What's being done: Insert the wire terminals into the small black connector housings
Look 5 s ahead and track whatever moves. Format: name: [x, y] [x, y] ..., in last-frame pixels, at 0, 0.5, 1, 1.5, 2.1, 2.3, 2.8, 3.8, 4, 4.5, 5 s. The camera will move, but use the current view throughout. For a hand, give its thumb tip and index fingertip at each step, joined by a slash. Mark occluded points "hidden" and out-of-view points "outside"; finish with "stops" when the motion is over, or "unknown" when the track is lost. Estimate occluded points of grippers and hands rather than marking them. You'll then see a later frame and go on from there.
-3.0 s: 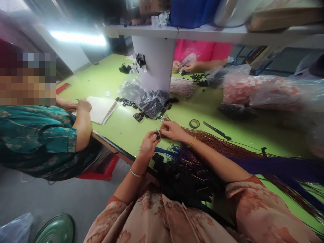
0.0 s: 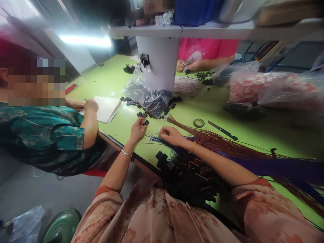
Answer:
small black connector housing: [146, 123] [155, 133] [156, 134] [159, 136] [155, 136] [156, 136] [159, 135] [161, 137] stops
blue wire with metal terminal: [161, 134] [160, 135] [161, 136] [162, 138] [161, 140] [163, 142] hidden hidden hidden hidden hidden
left hand: [147, 126]/[147, 121] [154, 133]/[154, 126] [157, 132]/[158, 130] [158, 132]/[159, 132] [156, 133]/[155, 132] [157, 133]/[156, 132] [159, 133]/[158, 131] [162, 135]/[160, 133] stops
right hand: [162, 136]/[162, 137] [162, 137]/[163, 139] [161, 137]/[164, 139] [161, 137]/[164, 139] [168, 133]/[169, 133] [171, 132]/[171, 134] [164, 131]/[163, 133] [164, 137]/[166, 139] [164, 138]/[165, 139] [176, 122]/[177, 123] [169, 121]/[168, 122]

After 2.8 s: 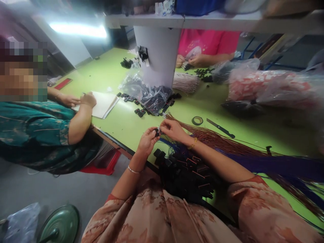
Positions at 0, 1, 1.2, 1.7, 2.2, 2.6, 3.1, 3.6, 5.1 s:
small black connector housing: [141, 114] [141, 114] [141, 114] [141, 114] [141, 114] [141, 114] [141, 114] [141, 114] [145, 122]
blue wire with metal terminal: [161, 129] [163, 133] [163, 133] [167, 133] [167, 132] hidden hidden hidden hidden
brown wire with metal terminal: hidden hidden hidden [170, 117] [166, 117] [164, 130] [164, 131] [165, 133] hidden
left hand: [157, 131]/[156, 129] [160, 132]/[158, 130] [161, 132]/[159, 130] [161, 132]/[160, 130] [160, 132]/[159, 130] [159, 132]/[159, 130] [159, 132]/[158, 130] [161, 133]/[159, 130] [144, 118]/[147, 118]
right hand: [162, 128]/[162, 130] [162, 134]/[164, 136] [162, 135]/[163, 137] [175, 119]/[175, 120] [167, 118]/[167, 120] [164, 130]/[166, 133] [164, 132]/[166, 135] [164, 134]/[166, 137] [163, 137]/[162, 138]

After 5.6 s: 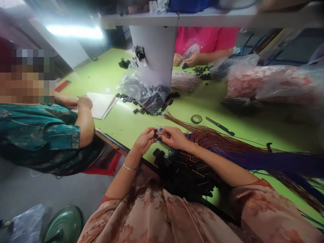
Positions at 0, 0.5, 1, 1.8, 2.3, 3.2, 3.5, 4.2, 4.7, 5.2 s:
small black connector housing: [155, 134] [157, 135] [158, 136] [158, 135] [159, 135] [160, 135] [160, 135] [160, 135] stops
blue wire with metal terminal: [160, 134] [161, 135] [162, 137] [164, 141] [165, 142] hidden hidden hidden hidden hidden
left hand: [156, 131]/[156, 130] [157, 132]/[160, 130] [160, 133]/[160, 132] [159, 133]/[158, 131] [159, 133]/[158, 131] [160, 133]/[160, 131] [160, 133]/[160, 130] [161, 132]/[161, 131] [163, 132]/[161, 132] [163, 131]/[163, 130]
right hand: [164, 137]/[163, 137] [162, 138]/[162, 138] [163, 139]/[162, 139] [168, 131]/[168, 130] [170, 127]/[170, 128] [166, 135]/[168, 137] [166, 137]/[168, 138] [165, 137]/[166, 137] [165, 136]/[166, 138] [178, 119]/[178, 119]

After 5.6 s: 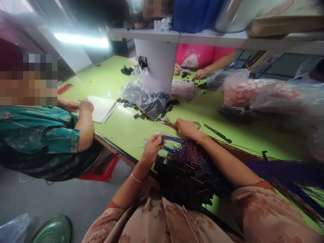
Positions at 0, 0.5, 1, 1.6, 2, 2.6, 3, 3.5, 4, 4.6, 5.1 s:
small black connector housing: [136, 116] [136, 116] [136, 116] [136, 116] [136, 116] [136, 116] [136, 117] [146, 134] [152, 139] stops
brown wire with metal terminal: [171, 124] [164, 122] [166, 137] [166, 139] [166, 140] hidden hidden hidden hidden hidden hidden
blue wire with metal terminal: hidden hidden hidden hidden hidden hidden [158, 136] [155, 137] [157, 140] [158, 141] [159, 146]
left hand: [163, 137]/[162, 136] [162, 137]/[161, 136] [160, 138]/[160, 135] [163, 139]/[161, 137] [164, 140]/[162, 138] [157, 134]/[160, 132] [137, 119]/[138, 118] [147, 134]/[146, 130] [153, 138]/[154, 135] stops
right hand: [177, 126]/[178, 125] [164, 124]/[164, 126] [166, 139]/[168, 141] stops

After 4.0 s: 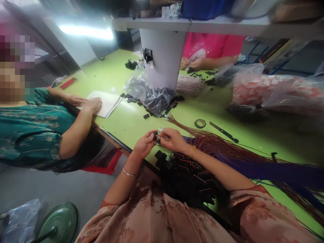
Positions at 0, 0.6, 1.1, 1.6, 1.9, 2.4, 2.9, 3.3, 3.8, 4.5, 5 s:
small black connector housing: [155, 136] [157, 137] [156, 136] [163, 139] [164, 141] [163, 139] stops
blue wire with metal terminal: hidden hidden [166, 132] [166, 131] [168, 131] [167, 133] [168, 136] [168, 136] [168, 136] [172, 134] [173, 135]
left hand: [156, 135]/[157, 131] [157, 135]/[156, 134] [157, 135]/[156, 132] [165, 138]/[164, 135] [166, 138]/[165, 135] [164, 135]/[163, 132] [164, 135]/[163, 131] [165, 135]/[163, 131] [165, 135]/[163, 131] stops
right hand: [162, 139]/[163, 140] [161, 140]/[161, 140] [171, 131]/[171, 131] [171, 131]/[171, 131] [171, 128]/[171, 128] [169, 135]/[169, 136] [168, 138]/[173, 139] [168, 137]/[173, 140] [168, 137]/[171, 140] [175, 124]/[175, 126] [182, 120]/[181, 121]

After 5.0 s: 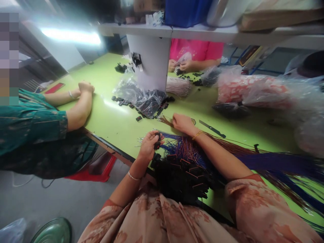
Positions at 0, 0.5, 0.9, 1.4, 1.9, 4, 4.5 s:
clear plastic bag of connector housings: [142, 97] [142, 97] [142, 97] [142, 97] [142, 97] [166, 90] [155, 103]
brown wire with metal terminal: [167, 122] [161, 128] [162, 134] [162, 135] [162, 136] hidden hidden
left hand: [160, 135]/[157, 133] [158, 135]/[157, 133] [158, 135]/[157, 133] [158, 136]/[157, 132] [160, 137]/[158, 133] [163, 113]/[167, 111] [131, 97]/[132, 97]
right hand: [173, 120]/[173, 121] [162, 129]/[162, 131] [164, 134]/[166, 138] [164, 135]/[166, 139] [163, 136]/[165, 140] [150, 142]/[154, 141] [152, 143]/[154, 141]

